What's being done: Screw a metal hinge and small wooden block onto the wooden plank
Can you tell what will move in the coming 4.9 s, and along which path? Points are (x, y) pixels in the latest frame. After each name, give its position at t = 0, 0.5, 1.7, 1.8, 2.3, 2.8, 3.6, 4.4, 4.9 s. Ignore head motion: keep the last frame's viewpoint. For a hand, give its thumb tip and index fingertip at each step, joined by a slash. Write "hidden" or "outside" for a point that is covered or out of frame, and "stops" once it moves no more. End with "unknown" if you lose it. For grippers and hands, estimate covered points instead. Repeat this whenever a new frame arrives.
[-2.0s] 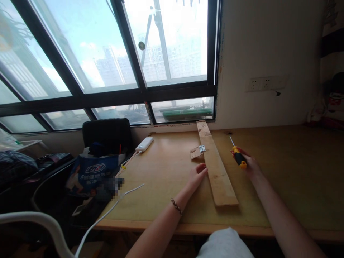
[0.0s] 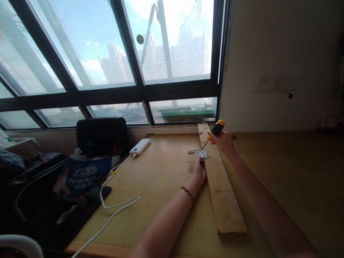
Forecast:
right hand: (207, 132)/(212, 138) (206, 134)/(210, 137) (205, 139)/(208, 141) (205, 140)/(208, 142) (205, 139)/(208, 138) (204, 138)/(209, 138) (207, 137)/(213, 134) stops

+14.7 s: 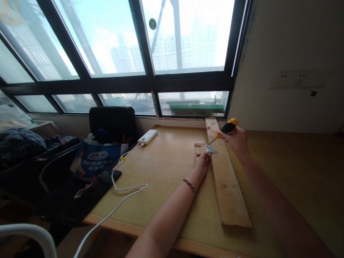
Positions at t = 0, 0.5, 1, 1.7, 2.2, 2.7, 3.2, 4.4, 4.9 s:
yellow and black screwdriver: (225, 130) (225, 127) (225, 128) (239, 152) (245, 164) (247, 167) (239, 158) stops
left hand: (208, 153)/(203, 153) (208, 153)/(205, 153) (208, 153)/(205, 153) (208, 153)/(206, 152) (208, 152)/(205, 153) (209, 153)/(206, 153) (209, 152)/(207, 152) (200, 150)/(192, 148) (209, 153)/(208, 150)

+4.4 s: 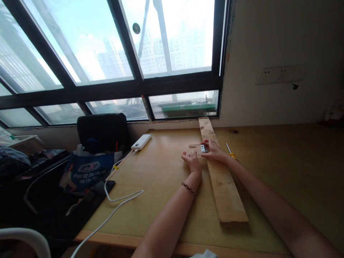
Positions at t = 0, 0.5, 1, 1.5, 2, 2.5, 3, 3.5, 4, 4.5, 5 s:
left hand: (194, 151)/(187, 149) (203, 152)/(202, 149) stops

